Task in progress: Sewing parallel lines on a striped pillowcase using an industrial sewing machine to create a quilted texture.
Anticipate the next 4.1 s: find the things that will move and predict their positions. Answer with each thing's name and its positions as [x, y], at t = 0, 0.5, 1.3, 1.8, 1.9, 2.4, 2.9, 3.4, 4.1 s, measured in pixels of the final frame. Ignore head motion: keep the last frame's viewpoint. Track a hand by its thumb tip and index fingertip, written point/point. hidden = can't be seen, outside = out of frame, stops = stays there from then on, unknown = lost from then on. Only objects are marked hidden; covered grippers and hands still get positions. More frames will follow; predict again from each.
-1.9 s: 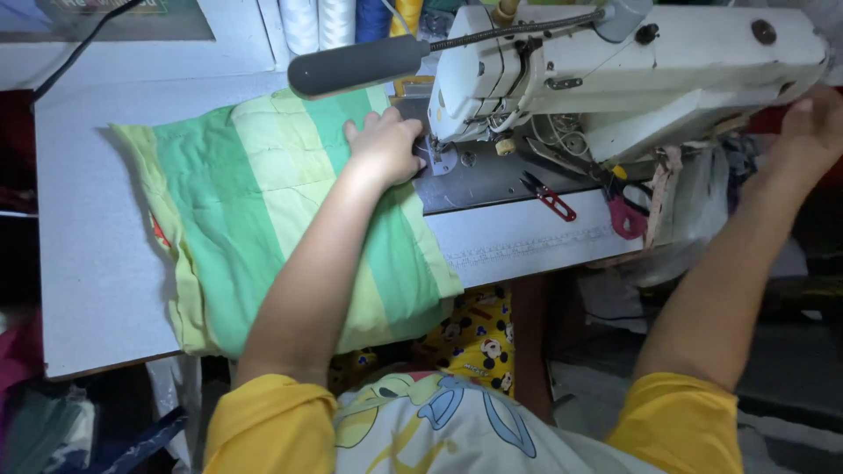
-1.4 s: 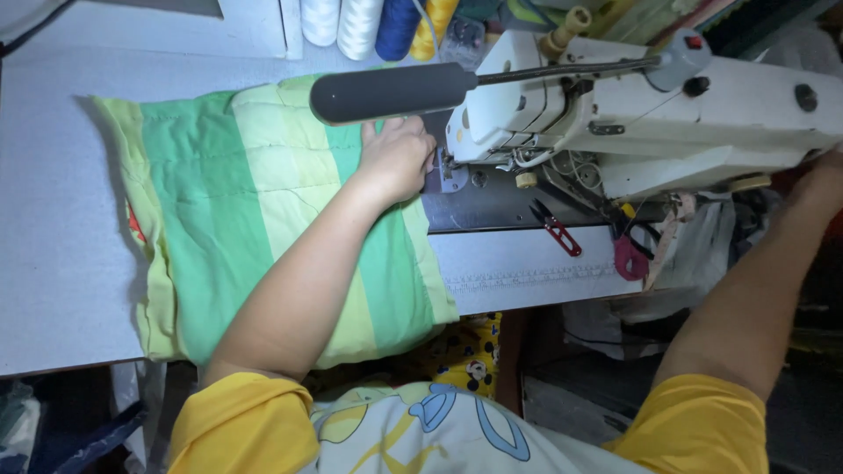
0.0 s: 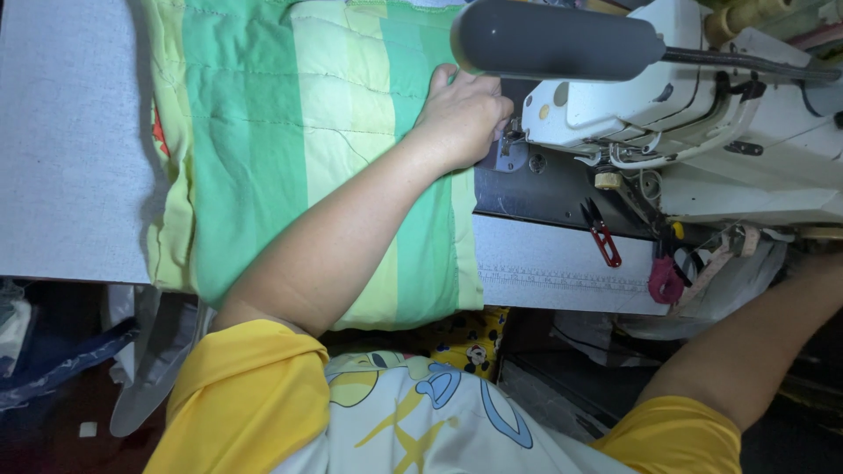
left hand: [484, 127]/[498, 136] [470, 136]/[493, 137] [494, 168]/[494, 169] [478, 188]/[483, 198] [481, 176]/[488, 187] [510, 181]/[518, 119] [500, 152]/[506, 124] [499, 145]/[508, 117] [494, 146]/[492, 119]

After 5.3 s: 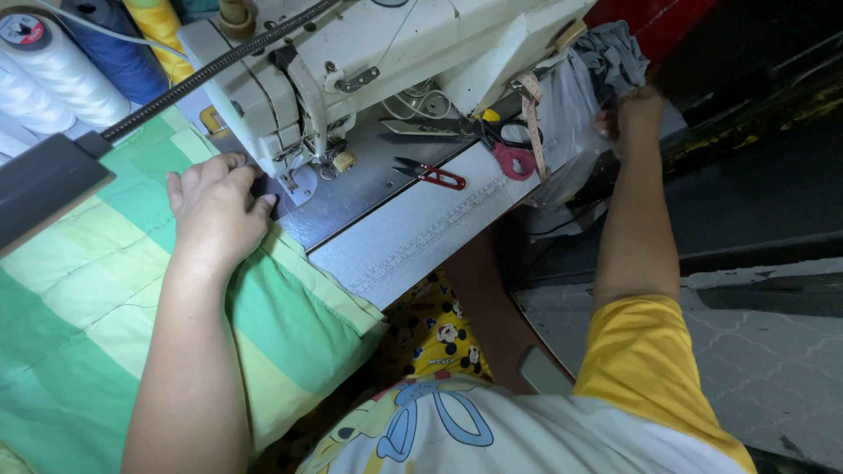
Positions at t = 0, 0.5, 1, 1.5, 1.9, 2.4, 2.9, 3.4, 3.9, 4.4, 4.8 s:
green striped pillowcase: [142, 329] [142, 329] [142, 329] [142, 329] [142, 329] [142, 329] [142, 329] [136, 328] [137, 351] [143, 388] [143, 388]
left hand: [270, 202]/[258, 179] [270, 197]/[253, 181] [280, 211]/[244, 166] [302, 230]/[240, 162] [269, 217]/[258, 177] [287, 229]/[297, 201] [297, 228]/[303, 197] [240, 192]/[245, 176] [158, 182]/[135, 170] [122, 178]/[105, 148] outside
right hand: [619, 98]/[616, 95] [601, 118]/[604, 122] [395, 227]/[375, 215] [292, 179]/[306, 183] [315, 209]/[316, 210] [332, 244]/[344, 244] [337, 145]/[348, 129] [317, 187]/[331, 169] [317, 201]/[323, 200] [347, 359]/[353, 346] [241, 368]/[227, 338]

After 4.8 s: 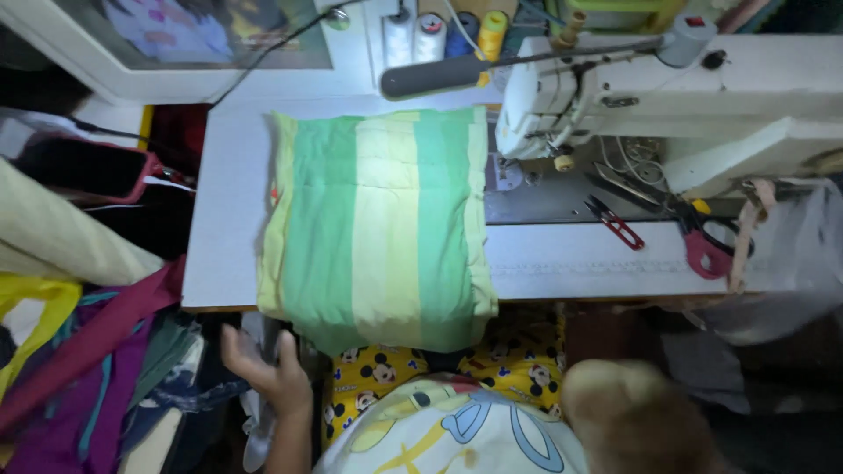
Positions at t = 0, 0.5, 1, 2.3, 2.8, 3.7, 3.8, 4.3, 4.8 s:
green striped pillowcase: [379, 226] [374, 248] [365, 259] [390, 239] stops
red thread snips: [615, 222] [615, 222] [615, 222] [512, 279] [496, 270] [594, 307] [592, 308] [596, 305] [597, 256]
left hand: [284, 333]/[235, 328] [300, 354]/[284, 331] [221, 185]/[186, 178] [456, 269]/[456, 271] [464, 271]/[461, 273] [545, 290]/[536, 296] [547, 289]/[538, 296] [536, 269]/[535, 276] [541, 270]/[541, 277]
right hand: [441, 236]/[439, 219] [354, 212]/[352, 176] [460, 285]/[481, 250] [500, 283]/[507, 266] [486, 270]/[491, 261] [582, 300]/[589, 288] [582, 300]/[590, 289] [586, 298]/[600, 285] [562, 281]/[561, 263]

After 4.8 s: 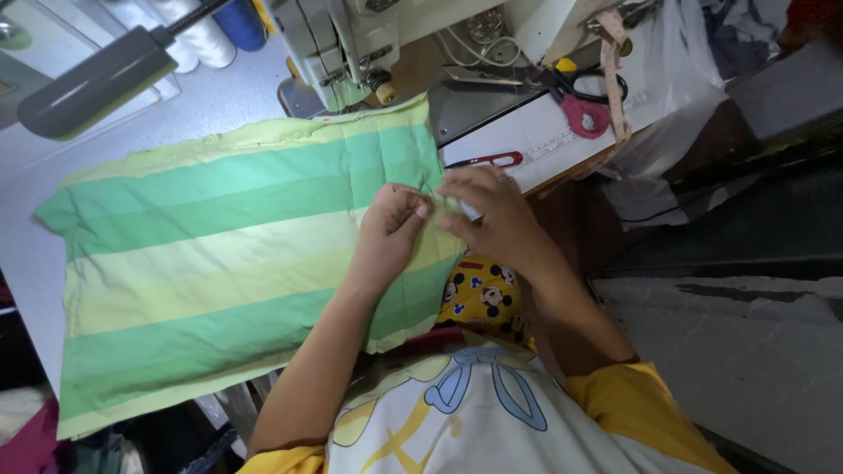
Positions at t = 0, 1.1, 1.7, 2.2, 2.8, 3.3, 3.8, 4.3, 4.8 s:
green striped pillowcase: [250, 257] [250, 257] [262, 262] [268, 264] [280, 261] [331, 253] [333, 241] [338, 230] [328, 236]
red thread snips: [485, 162] [485, 162] [485, 162] [486, 156] [443, 137] [424, 79] [459, 84] [494, 89] [523, 113]
left hand: [422, 208]/[426, 215] [368, 201]/[342, 159] [369, 199]/[345, 159] [366, 181]/[354, 145] [383, 176]/[370, 141] [375, 160]/[357, 136] [370, 153]/[349, 131] [343, 131]/[342, 125] [336, 130]/[331, 129]
right hand: [443, 211]/[438, 191] [698, 59]/[696, 47] [575, 99]/[566, 85] [477, 162]/[478, 148] [411, 145]/[435, 127] [415, 90]/[426, 80] [422, 87]/[435, 85] [487, 96]/[496, 79] [388, 130]/[375, 116]

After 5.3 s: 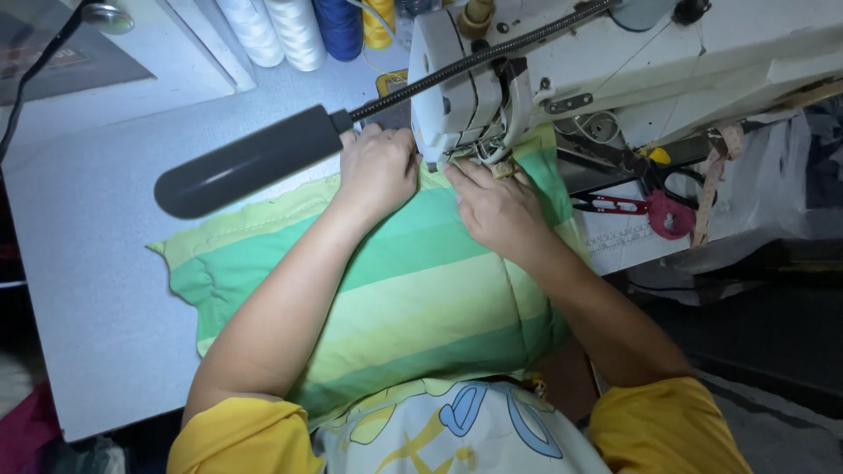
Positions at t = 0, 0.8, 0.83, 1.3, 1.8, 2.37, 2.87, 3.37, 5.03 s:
green striped pillowcase: [375, 279] [369, 276] [370, 277] [366, 275] [376, 277] [382, 280] [389, 278] [382, 274] [394, 274]
left hand: [416, 159]/[407, 159] [410, 143]/[404, 152] [410, 144]/[404, 152] [425, 162]/[411, 144] [445, 246]/[434, 188] [441, 231]/[435, 194] [441, 231]/[433, 187] [440, 230]/[434, 184] [444, 230]/[439, 184]
right hand: [468, 198]/[446, 167] [485, 166]/[483, 157] [479, 167]/[483, 152] [452, 187]/[466, 164] [485, 168]/[485, 150] [453, 220]/[451, 195] [467, 219]/[455, 201] [819, 72]/[837, 50] outside

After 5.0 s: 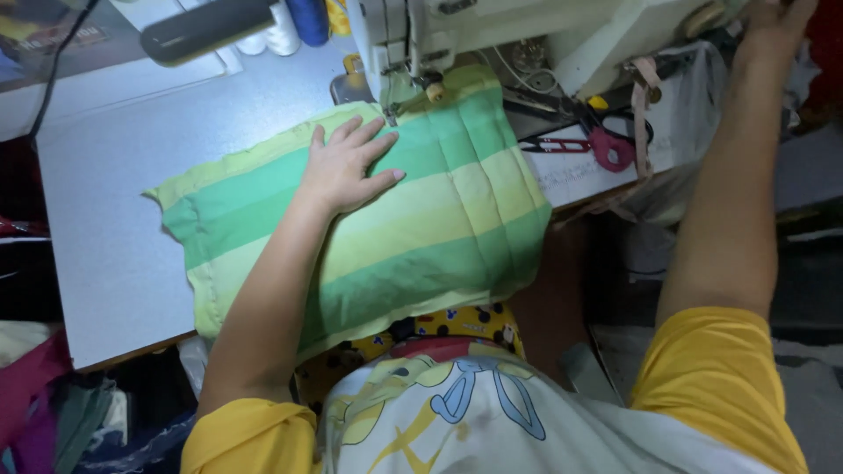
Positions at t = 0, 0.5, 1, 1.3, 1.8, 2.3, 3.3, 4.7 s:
green striped pillowcase: [362, 221] [354, 226] [363, 237] [364, 252] [382, 275] [376, 284] [368, 237] [356, 221]
left hand: [402, 174]/[396, 138] [396, 173]/[389, 131] [415, 275]/[393, 221] [267, 297]/[227, 264] [411, 335]/[415, 308] [408, 369]/[421, 329] [368, 118]/[361, 116] [357, 98]/[364, 82]
right hand: outside [452, 314]/[445, 269] [454, 294]/[436, 272] [459, 305]/[441, 295] [478, 338]/[458, 302] [455, 386]/[430, 359] [468, 315]/[470, 331] [461, 308]/[468, 335]

